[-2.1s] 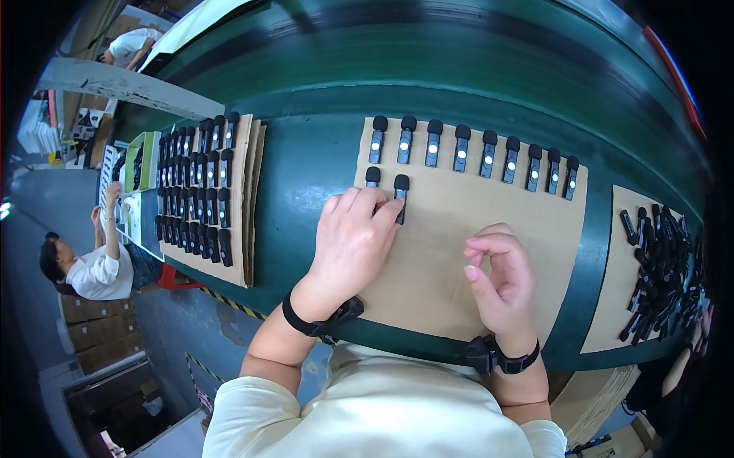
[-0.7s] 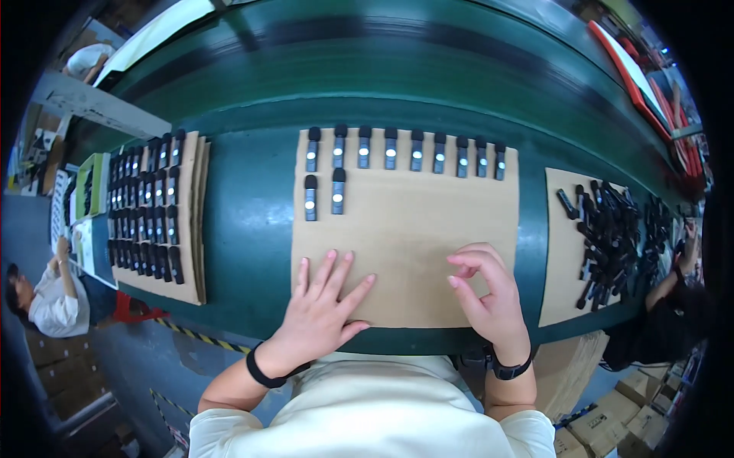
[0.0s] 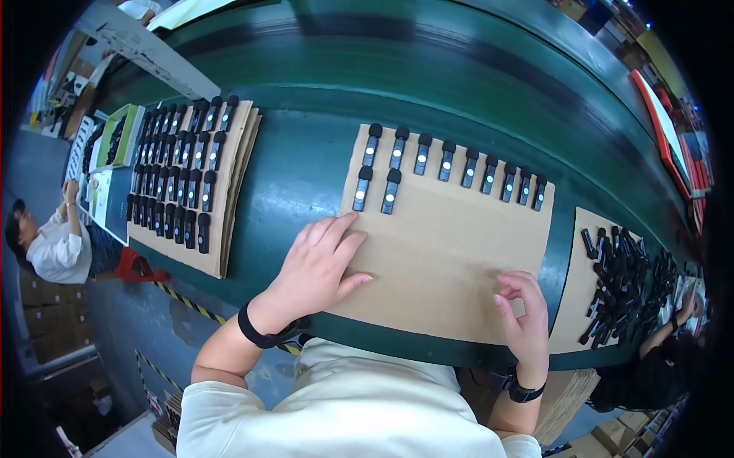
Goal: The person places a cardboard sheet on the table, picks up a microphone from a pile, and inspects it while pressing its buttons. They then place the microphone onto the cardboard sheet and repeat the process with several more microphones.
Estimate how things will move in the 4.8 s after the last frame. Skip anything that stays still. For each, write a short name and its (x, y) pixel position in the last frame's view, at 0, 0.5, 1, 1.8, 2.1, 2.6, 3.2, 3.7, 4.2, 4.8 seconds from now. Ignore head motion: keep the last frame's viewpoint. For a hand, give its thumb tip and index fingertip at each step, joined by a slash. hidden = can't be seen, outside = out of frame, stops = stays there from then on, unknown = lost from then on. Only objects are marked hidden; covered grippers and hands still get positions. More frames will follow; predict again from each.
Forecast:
black clip-on microphone: (588, 243) (588, 240) (544, 261) (468, 257) (468, 258) (464, 264) (455, 261) (451, 246) (410, 207) (418, 196)
right hand: (500, 298)/(504, 280) (581, 257)/(587, 248) (524, 270)/(541, 251) (453, 283)/(469, 258) (451, 282)/(470, 257) (451, 285)/(467, 262) (453, 282)/(468, 260) (457, 264)/(465, 248) (426, 234)/(421, 219) (425, 226)/(422, 209)

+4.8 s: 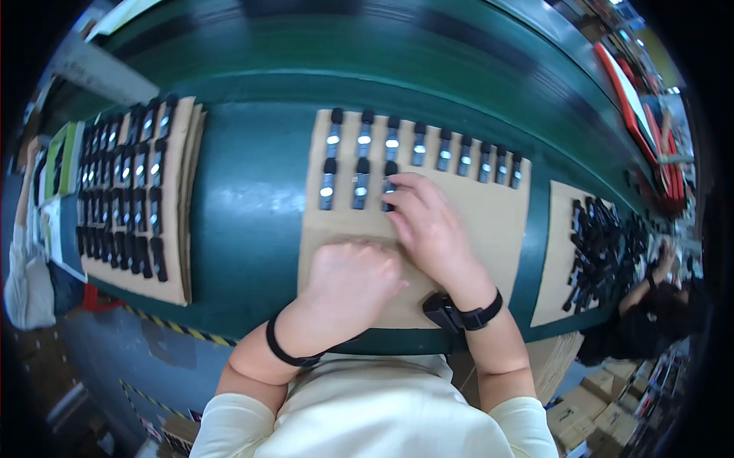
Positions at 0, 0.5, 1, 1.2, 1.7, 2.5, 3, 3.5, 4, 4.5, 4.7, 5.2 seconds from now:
black clip-on microphone: (576, 215) (573, 211) (571, 207) (524, 224) (448, 257) (441, 263) (440, 265) (433, 266) (433, 217) (410, 195) stops
left hand: (397, 290)/(378, 278) (382, 278)/(358, 271) (385, 269)/(362, 267) (409, 267)/(390, 252) (423, 272)/(429, 239) (424, 276)/(431, 246) (421, 273)/(431, 249) (422, 276)/(431, 253) (411, 263)/(395, 252) (405, 272)/(383, 265) (406, 271)/(384, 264) (400, 270)/(376, 265)
right hand: (397, 216)/(393, 199) (541, 211)/(551, 200) (566, 217)/(573, 215) (525, 235)/(529, 223) (446, 269)/(459, 237) (440, 274)/(455, 248) (440, 275)/(453, 249) (440, 273)/(451, 253) (434, 233)/(440, 214) (419, 224)/(418, 211) (419, 220)/(420, 206) (557, 230)/(564, 220)

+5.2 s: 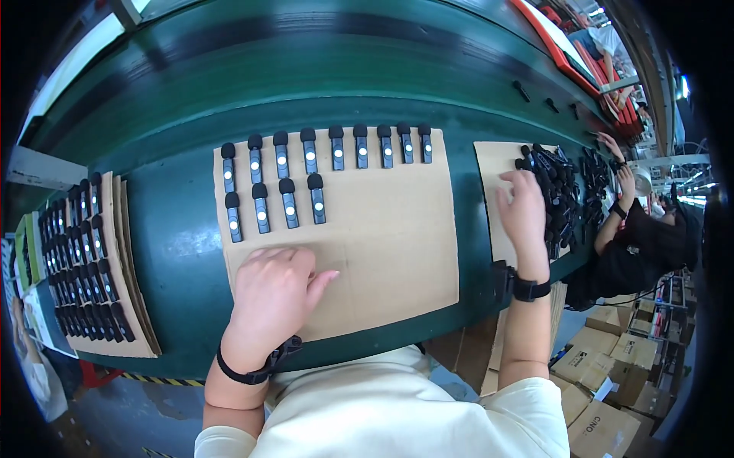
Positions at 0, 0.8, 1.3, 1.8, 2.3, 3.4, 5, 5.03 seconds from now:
black clip-on microphone: hidden (350, 272) (351, 250) (346, 256) (348, 260) (354, 258) (344, 196) (344, 196)
left hand: (331, 277)/(304, 279) (329, 277)/(334, 247) (331, 268)/(323, 241) (337, 270)/(330, 245) (335, 270)/(332, 248) (340, 269)/(339, 245) (344, 284)/(328, 273) (344, 284)/(328, 273)
right hand: (502, 191)/(506, 180) (346, 269)/(334, 225) (354, 261)/(353, 238) (352, 265)/(351, 236) (351, 266)/(351, 242) (356, 267)/(358, 246) (493, 108)/(495, 96) (495, 102)/(498, 90)

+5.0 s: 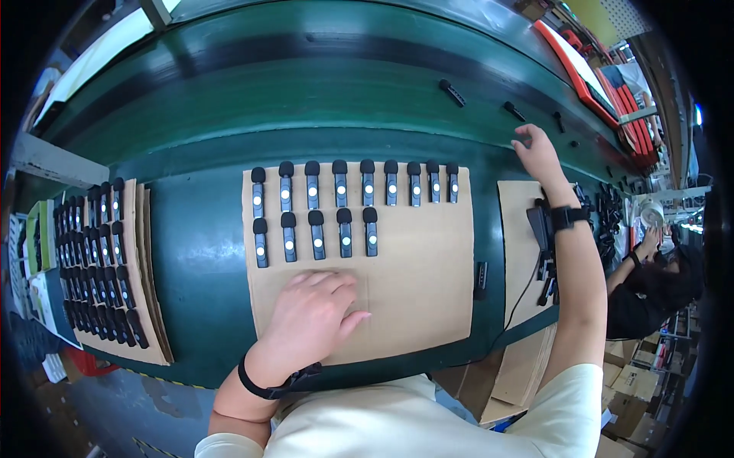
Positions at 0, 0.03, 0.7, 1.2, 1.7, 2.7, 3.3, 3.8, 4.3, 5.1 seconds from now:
black clip-on microphone: (452, 93) (452, 93) (452, 93) (452, 93) (392, 81) (383, 313) (381, 316) (373, 319) (366, 314) (365, 315)
black clip-on microphone: (514, 112) (514, 112) (509, 139) (520, 212) stops
left hand: (362, 315)/(347, 304) (362, 315)/(347, 303) (361, 317)/(346, 306) (361, 316)/(346, 304) (364, 315)/(351, 305) (368, 321)/(363, 295) (365, 320)/(364, 302) (373, 326)/(366, 299) (366, 320)/(363, 296) (366, 319)/(366, 299)
right hand: (515, 144)/(518, 132) (517, 138)/(521, 126) (519, 158)/(515, 135) (488, 148)/(491, 128) (415, 94)/(415, 84) (380, 319)/(387, 295) (382, 318)/(388, 296) (379, 321)/(383, 303) (387, 316)/(387, 294) (386, 319)/(385, 298)

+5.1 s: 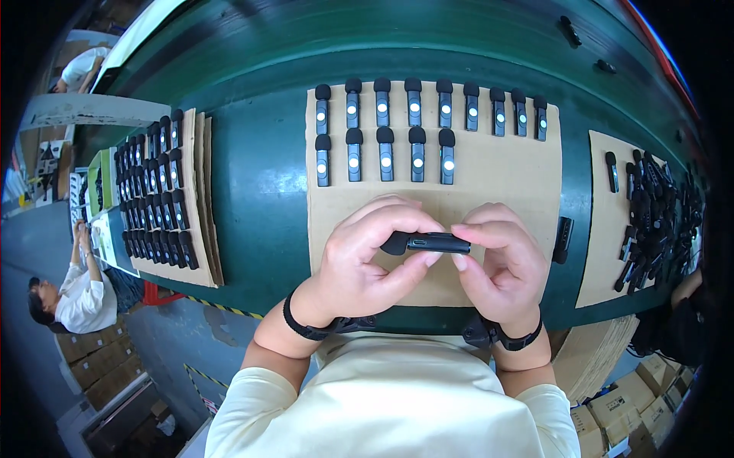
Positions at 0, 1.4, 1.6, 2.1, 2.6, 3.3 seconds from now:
black clip-on microphone: (425, 243) (474, 167) stops
black clip-on microphone: (570, 31) (570, 31) (570, 31) (570, 31) (570, 31) (481, 73)
black clip-on microphone: (606, 66) (606, 66) (606, 66) (606, 66) outside outside
left hand: (430, 254)/(433, 228) (437, 262)/(430, 239) (436, 263)/(433, 239) (433, 263)/(429, 242) (438, 260)/(428, 240) (436, 248)/(436, 217)
right hand: (453, 257)/(455, 229) (482, 200)/(476, 181) (480, 190)/(477, 170) (573, 71)/(570, 55) (531, 18)/(526, 3) (516, 97)/(514, 67)

